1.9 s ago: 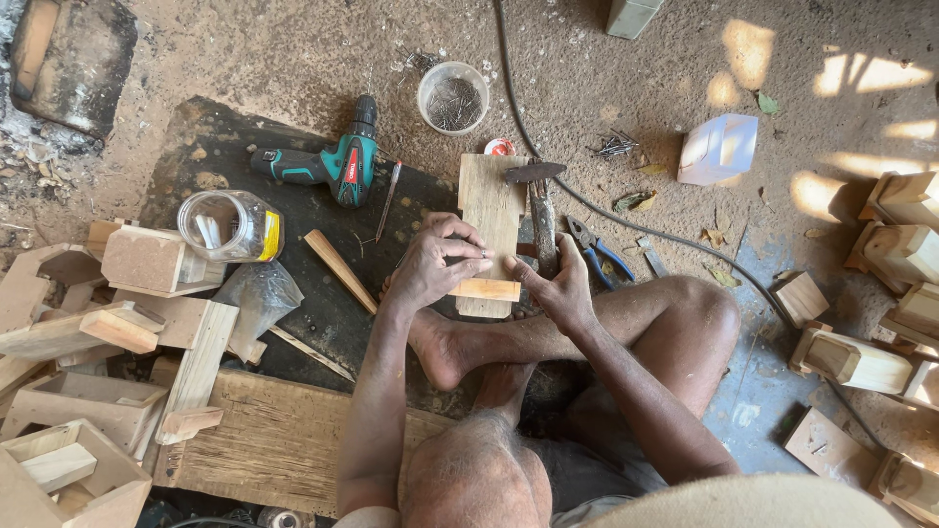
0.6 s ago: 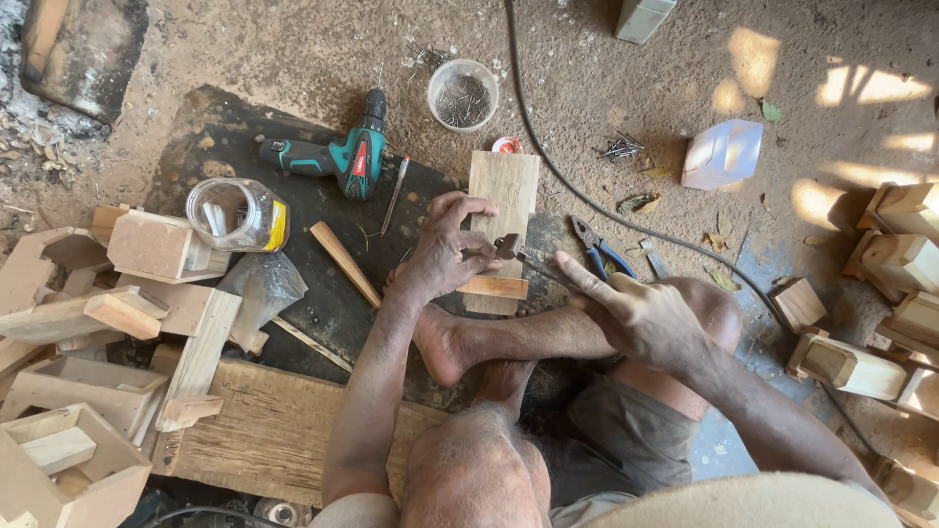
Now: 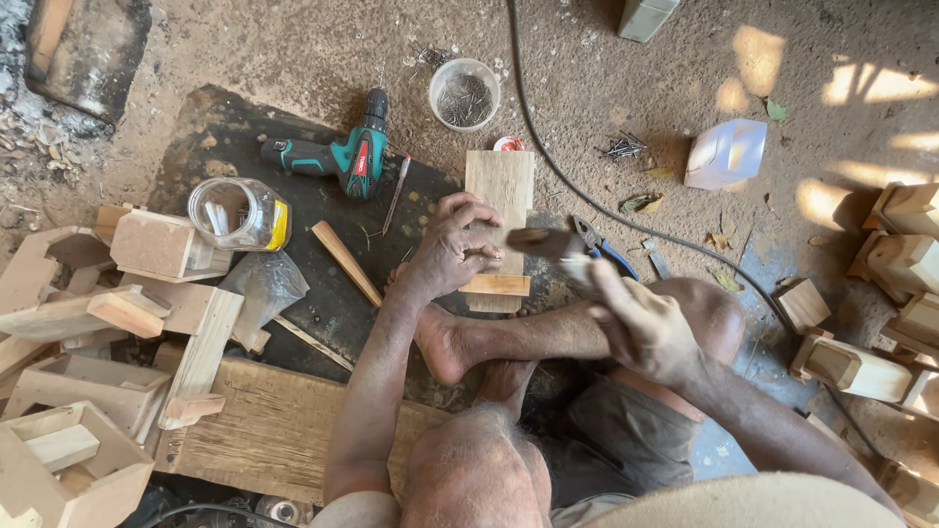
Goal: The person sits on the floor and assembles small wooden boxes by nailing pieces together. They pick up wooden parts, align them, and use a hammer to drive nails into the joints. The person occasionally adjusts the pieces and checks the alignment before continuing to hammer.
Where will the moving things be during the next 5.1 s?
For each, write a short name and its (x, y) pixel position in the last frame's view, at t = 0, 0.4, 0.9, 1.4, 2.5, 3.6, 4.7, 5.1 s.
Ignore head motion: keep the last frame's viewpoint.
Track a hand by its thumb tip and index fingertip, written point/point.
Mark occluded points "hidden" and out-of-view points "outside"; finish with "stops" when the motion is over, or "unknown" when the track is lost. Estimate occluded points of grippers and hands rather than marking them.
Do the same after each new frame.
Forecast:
hammer with wooden handle: (569, 260) (543, 268) (557, 251) (546, 262) (548, 215) (559, 232) (538, 261) (585, 248)
left hand: (501, 271)/(492, 262) (498, 270)/(498, 249) (500, 267)/(491, 259) (497, 266)/(482, 257) (495, 262)/(490, 256) (519, 305)/(470, 246) (519, 295)/(481, 251) (514, 293)/(479, 252)
right hand: (581, 308)/(579, 256) (581, 309)/(565, 260) (591, 306)/(582, 257) (588, 303)/(569, 259) (511, 277)/(532, 249) (515, 280)/(537, 268) (575, 295)/(558, 248) (588, 299)/(572, 252)

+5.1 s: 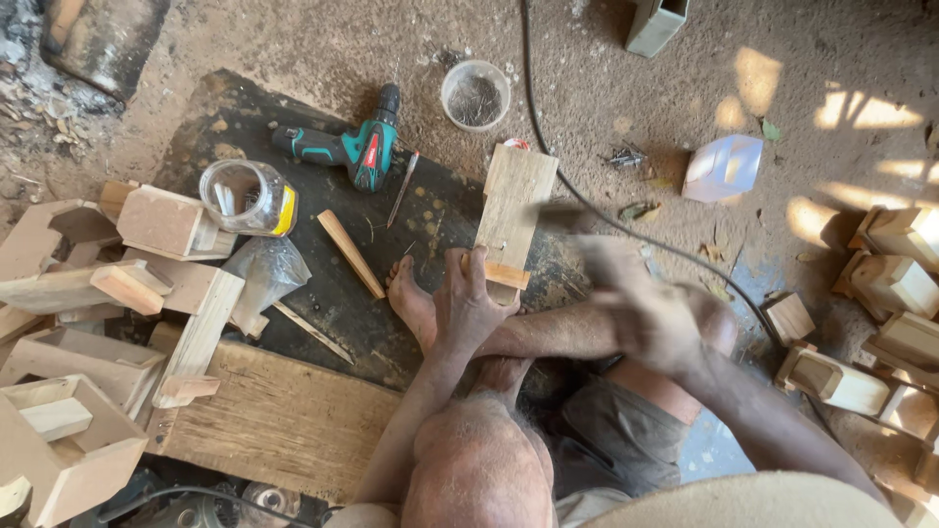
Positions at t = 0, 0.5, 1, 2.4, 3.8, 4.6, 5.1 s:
hammer with wooden handle: (590, 246) (544, 266) (556, 249) (642, 238) (601, 258) (620, 252) (541, 255)
right hand: (590, 297)/(577, 250) (580, 301)/(560, 259) (582, 309)/(581, 257) (639, 296)/(670, 248) (584, 301)/(580, 260) (576, 296)/(553, 252) (574, 303)/(561, 256)

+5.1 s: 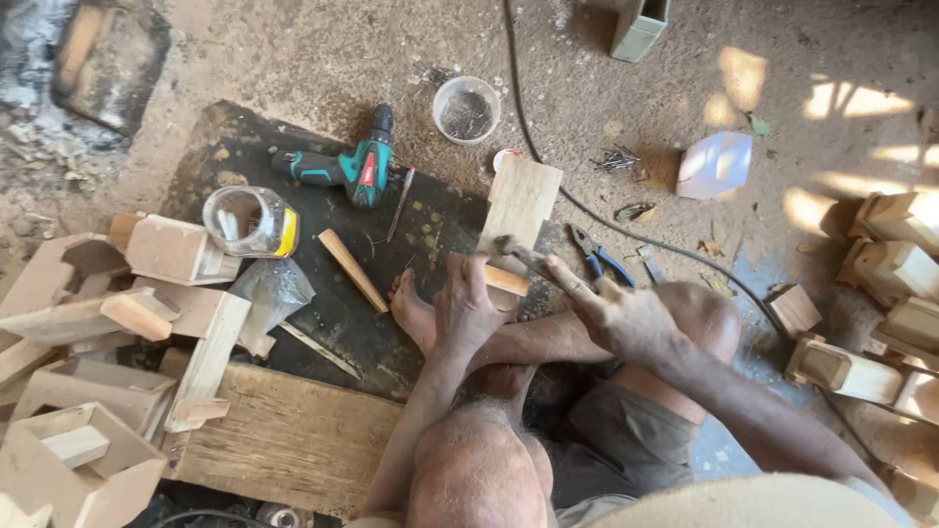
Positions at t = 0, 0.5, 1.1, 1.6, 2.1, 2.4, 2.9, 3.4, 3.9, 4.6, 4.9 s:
hammer with wooden handle: (536, 263) (569, 247) (553, 250) (616, 227) (588, 247) (584, 243) (587, 267) stops
wooden toy truck body: (515, 227) (514, 227) (512, 228) (497, 228) (476, 229) (479, 229) (506, 241) (540, 225) (708, 118) (815, 110) (805, 119)
left hand: (517, 290)/(483, 256) (513, 298)/(482, 256) (509, 298)/(480, 254) (504, 294)/(463, 251) (453, 288)/(420, 257) (420, 281)/(417, 257) (443, 293)/(444, 264) (515, 307)/(476, 250) (479, 298)/(465, 266) (416, 305)/(391, 284) (412, 301)/(388, 275)
right hand: (574, 309)/(557, 262) (588, 298)/(596, 254) (578, 300)/(574, 252) (605, 273)/(606, 267) (581, 254)/(581, 271) (561, 254)/(587, 251) (516, 319)/(519, 256) (523, 284)/(539, 237) (701, 184)/(732, 151) (774, 147)/(819, 122) (772, 188)/(828, 178)

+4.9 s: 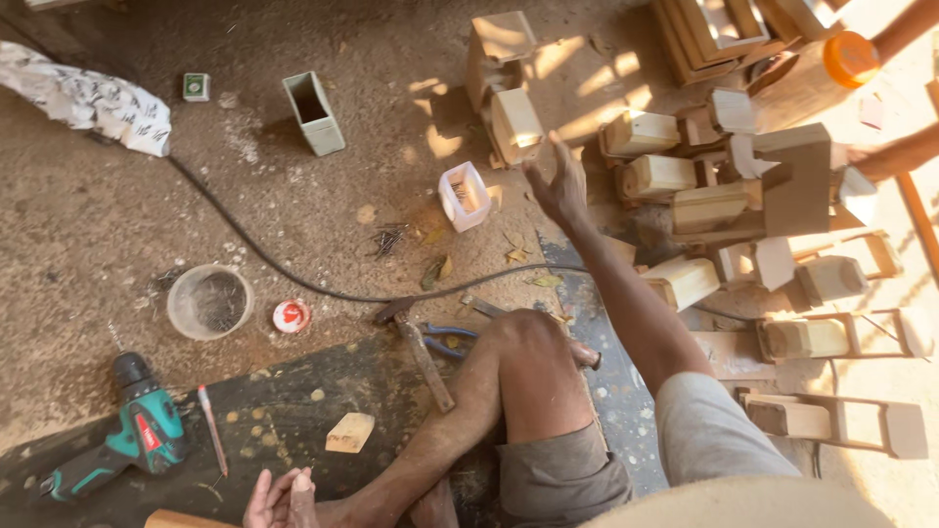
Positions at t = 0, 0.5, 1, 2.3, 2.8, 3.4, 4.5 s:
wooden toy truck body: (717, 274) (717, 274) (705, 281) (512, 353) (260, 495) (235, 471) (289, 396)
small wooden block: (349, 433) (349, 433) (349, 433) (349, 433) (356, 411) (363, 390) hidden
left hand: (303, 474)/(262, 467) (301, 442)/(264, 427) (302, 447)/(269, 438) (406, 434)/(396, 390) (295, 518)/(316, 451) (292, 493)/(266, 464) (302, 407)/(303, 381)
right hand: (522, 162)/(554, 127) (654, 295)/(684, 293) (659, 266)/(673, 277) (549, 375)/(506, 342) (367, 476)/(333, 434) (374, 410)/(356, 382) (382, 396)/(361, 382)

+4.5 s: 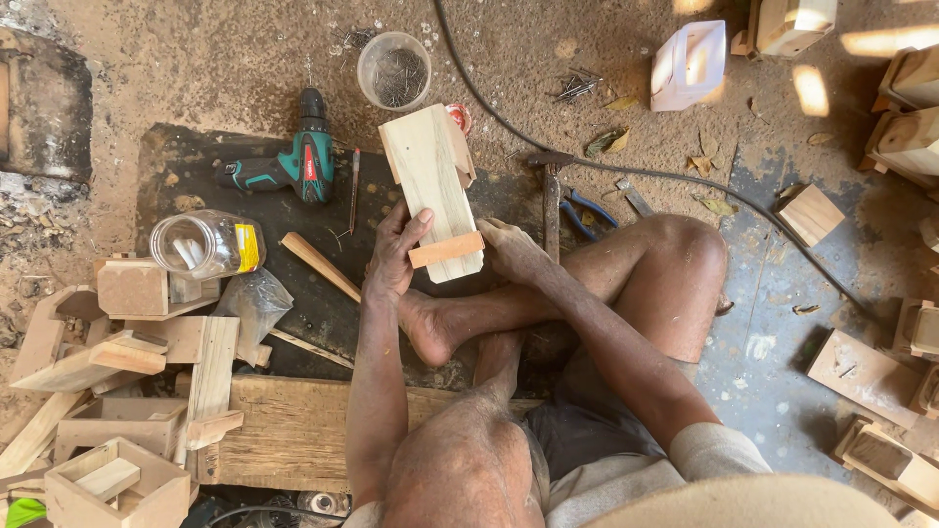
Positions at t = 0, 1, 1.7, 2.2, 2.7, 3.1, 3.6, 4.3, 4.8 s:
wooden toy truck body: (433, 191) (441, 188) (448, 182) (447, 185) (450, 182) (449, 184) (445, 177) stops
left hand: (427, 215)/(432, 196) (438, 212)/(442, 192) (347, 228)/(338, 217) (356, 236)/(349, 235) (399, 262)/(396, 252) (496, 282)/(491, 283) (511, 248)/(495, 236) (489, 259)/(484, 260) (500, 248)/(490, 237)
right hand: (486, 250)/(474, 228) (478, 245)/(474, 200) (485, 235)/(477, 200) (485, 240)/(476, 202) (485, 239)/(477, 200) (490, 239)/(478, 204) (482, 230)/(471, 199) stops

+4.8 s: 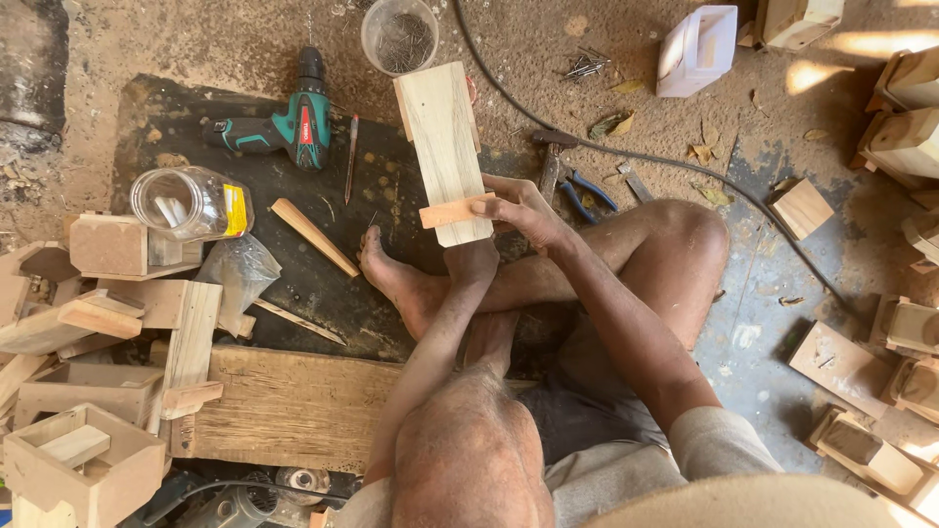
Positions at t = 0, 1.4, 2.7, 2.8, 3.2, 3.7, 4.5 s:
left hand: (494, 231)/(484, 219) (452, 237)/(459, 230) (464, 237)/(456, 227) (460, 242)/(455, 236) (466, 237)/(459, 230) (466, 236)/(463, 226) (469, 229)/(465, 224)
right hand: (480, 206)/(466, 178) (478, 214)/(470, 178) (476, 215)/(475, 179) (477, 214)/(477, 179) (481, 212)/(473, 178) (483, 203)/(471, 177) (534, 184)/(543, 185)

